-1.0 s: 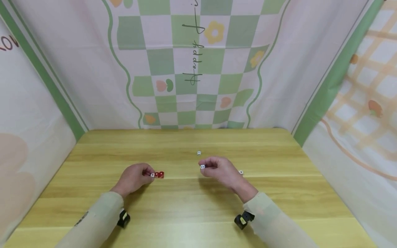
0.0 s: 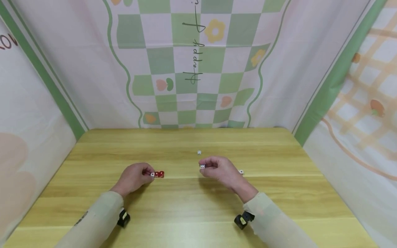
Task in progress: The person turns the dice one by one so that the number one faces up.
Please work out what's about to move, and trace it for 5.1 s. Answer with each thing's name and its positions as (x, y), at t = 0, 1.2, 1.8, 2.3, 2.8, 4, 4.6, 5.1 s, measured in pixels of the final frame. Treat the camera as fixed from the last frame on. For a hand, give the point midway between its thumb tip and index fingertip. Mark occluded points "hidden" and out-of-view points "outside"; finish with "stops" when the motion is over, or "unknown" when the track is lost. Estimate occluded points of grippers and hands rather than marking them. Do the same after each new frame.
small white die: (202, 167) (204, 168) (202, 168) (203, 167) (203, 169) (206, 168) (218, 164) (237, 158)
right hand: (208, 168) (209, 169) (208, 169) (207, 169) (208, 170) (212, 169) (224, 164) (243, 159)

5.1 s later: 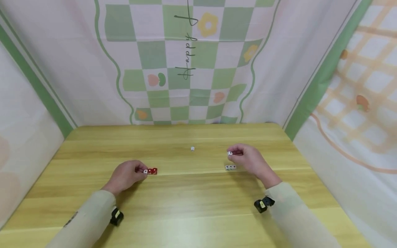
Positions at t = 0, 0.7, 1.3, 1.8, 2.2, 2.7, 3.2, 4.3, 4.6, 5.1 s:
small white die: (230, 154) (241, 162) (239, 166) stops
left hand: (155, 174) (155, 175) (155, 175) (155, 175) (155, 175) (155, 173) (155, 174) (175, 160) (189, 156) (199, 150)
right hand: (236, 155) (247, 164) (246, 168) stops

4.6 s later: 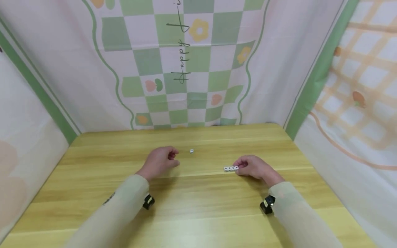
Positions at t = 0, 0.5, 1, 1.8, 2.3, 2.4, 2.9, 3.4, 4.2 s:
small white die: (192, 151) (192, 151) (192, 151) hidden hidden hidden (193, 162) (184, 166) (178, 173)
left hand: (187, 158) (197, 152) (202, 151) (203, 156) (202, 158) (203, 158) (203, 162) (195, 167) (189, 174)

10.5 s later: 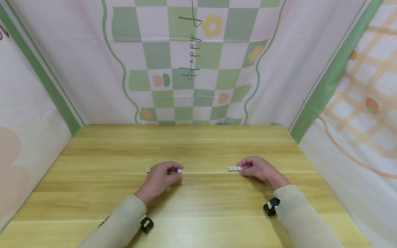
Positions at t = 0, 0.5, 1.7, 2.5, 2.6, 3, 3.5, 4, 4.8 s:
small white die: (180, 171) (179, 172) (179, 173) (179, 172) (179, 172) (179, 172) (178, 172) (172, 170) (145, 165)
left hand: (191, 173) (191, 174) (191, 175) (190, 174) (190, 174) (190, 174) (190, 175) (184, 172) (156, 166)

